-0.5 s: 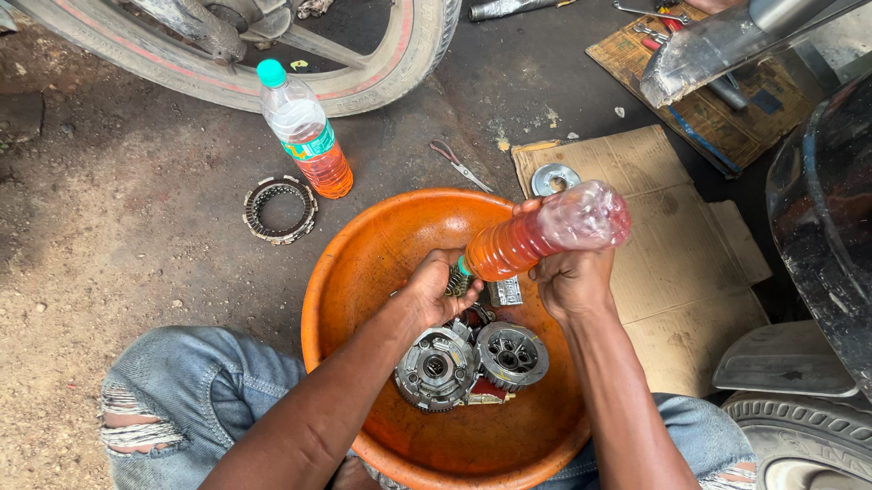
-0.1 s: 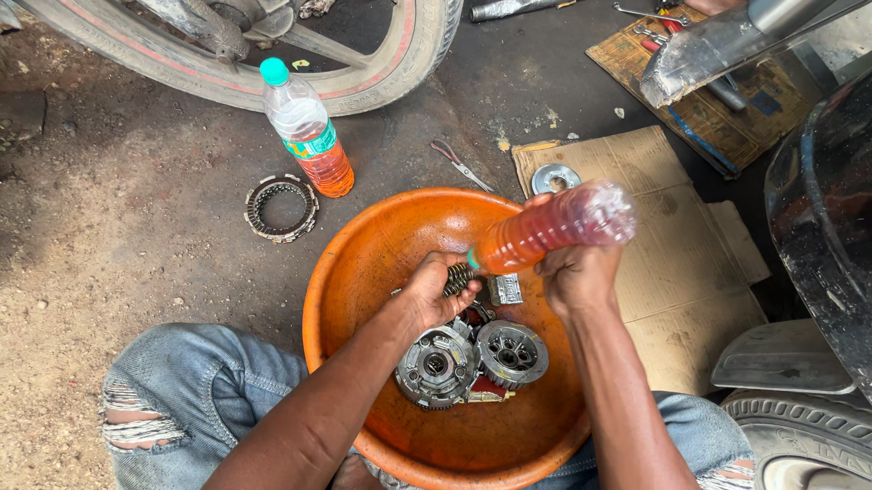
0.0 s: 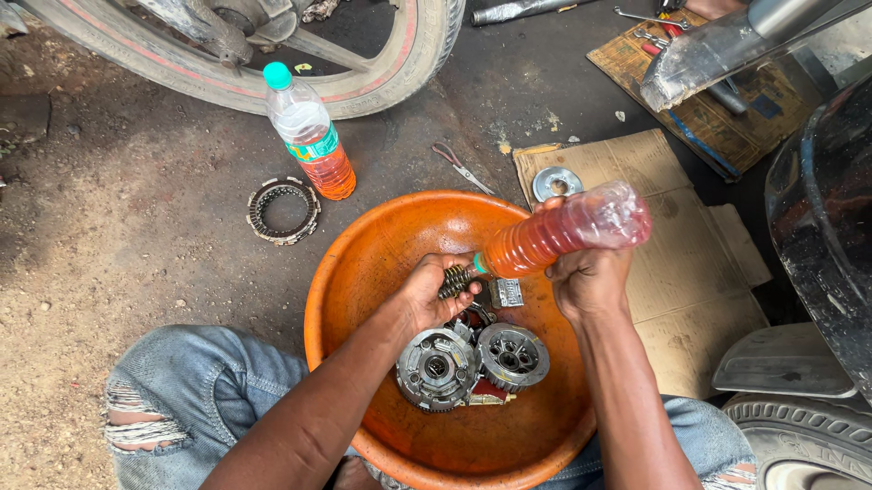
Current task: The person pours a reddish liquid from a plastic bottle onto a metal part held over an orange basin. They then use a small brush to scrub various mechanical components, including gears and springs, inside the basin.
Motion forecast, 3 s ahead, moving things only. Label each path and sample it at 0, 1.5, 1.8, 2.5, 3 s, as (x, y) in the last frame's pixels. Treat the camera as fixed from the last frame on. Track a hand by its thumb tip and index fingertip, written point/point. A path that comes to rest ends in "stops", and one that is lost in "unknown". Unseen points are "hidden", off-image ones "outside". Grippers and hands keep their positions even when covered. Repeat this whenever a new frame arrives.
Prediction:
unlabeled plastic bottle of reddish liquid: (563, 233) (545, 229) (552, 229) (561, 231) (565, 232)
left hand: (465, 260)/(478, 262) (471, 263)/(487, 266) (468, 263)/(483, 266) (487, 282)/(496, 278) (471, 266)/(490, 275)
right hand: (556, 258)/(572, 198) (539, 251)/(544, 201) (543, 258)/(550, 202) (554, 253)/(567, 198) (558, 250)/(573, 196)

